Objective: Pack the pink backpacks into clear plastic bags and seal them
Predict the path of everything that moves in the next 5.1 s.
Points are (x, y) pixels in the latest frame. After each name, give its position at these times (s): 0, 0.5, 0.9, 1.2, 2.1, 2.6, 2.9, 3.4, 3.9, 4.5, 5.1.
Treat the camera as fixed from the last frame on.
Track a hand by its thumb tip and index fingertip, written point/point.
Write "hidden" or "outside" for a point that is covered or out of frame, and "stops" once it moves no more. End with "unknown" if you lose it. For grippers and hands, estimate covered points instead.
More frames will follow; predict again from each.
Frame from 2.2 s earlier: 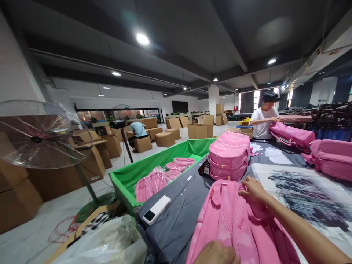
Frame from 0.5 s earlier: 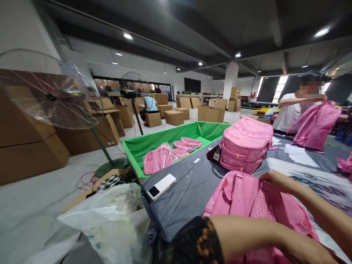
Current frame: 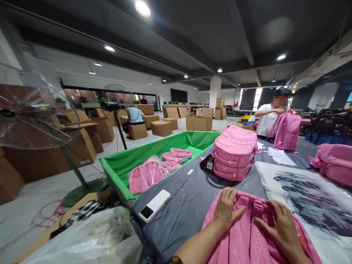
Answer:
pink backpack: (254, 233) (260, 263) (258, 251) (265, 253) outside outside outside outside outside (266, 262) (264, 261)
clear plastic bag: (308, 198) (308, 198) (308, 198) (308, 198) (308, 198) (308, 198) (308, 198) (308, 198) (308, 198) (334, 223) (322, 208)
left hand: (243, 208)/(240, 195) (242, 208)/(241, 210) (256, 211)/(248, 202) (270, 226)/(259, 203) (265, 221)/(264, 207) outside outside outside outside outside/(276, 252) outside/(278, 252)
right hand: (256, 213)/(264, 200) (265, 220)/(266, 220) (262, 210)/(263, 212) (275, 207)/(269, 198) (274, 211)/(272, 205) (254, 251)/(245, 236) (261, 247)/(255, 232) outside (275, 261)/(265, 240) (309, 243)/(315, 255) (313, 205)/(316, 216)

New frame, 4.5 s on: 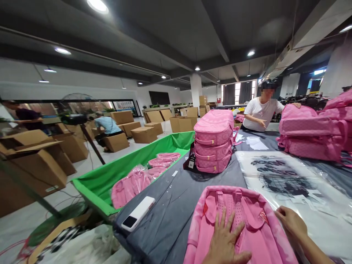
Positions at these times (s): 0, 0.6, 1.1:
pink backpack: (238, 231) (235, 231) (231, 238)
clear plastic bag: (289, 187) (277, 177) (261, 198)
left hand: (253, 259)/(246, 220) (256, 256)/(247, 220) (225, 223)/(219, 231)
right hand: (273, 207)/(278, 215) (266, 176)/(272, 185) (231, 199)/(240, 207)

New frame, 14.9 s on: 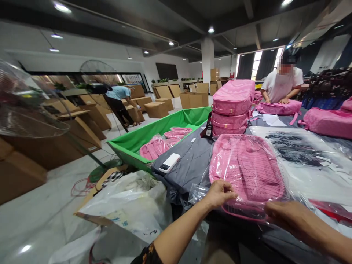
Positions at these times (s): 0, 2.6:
right hand: (264, 211)/(273, 220) outside

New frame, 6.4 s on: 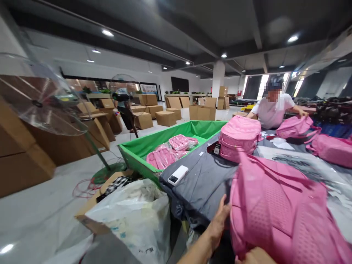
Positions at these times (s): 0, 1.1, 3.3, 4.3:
pink backpack: (283, 213) (266, 204) (259, 201) (259, 201)
left hand: (228, 205)/(226, 196) (254, 252)/(253, 225) outside outside

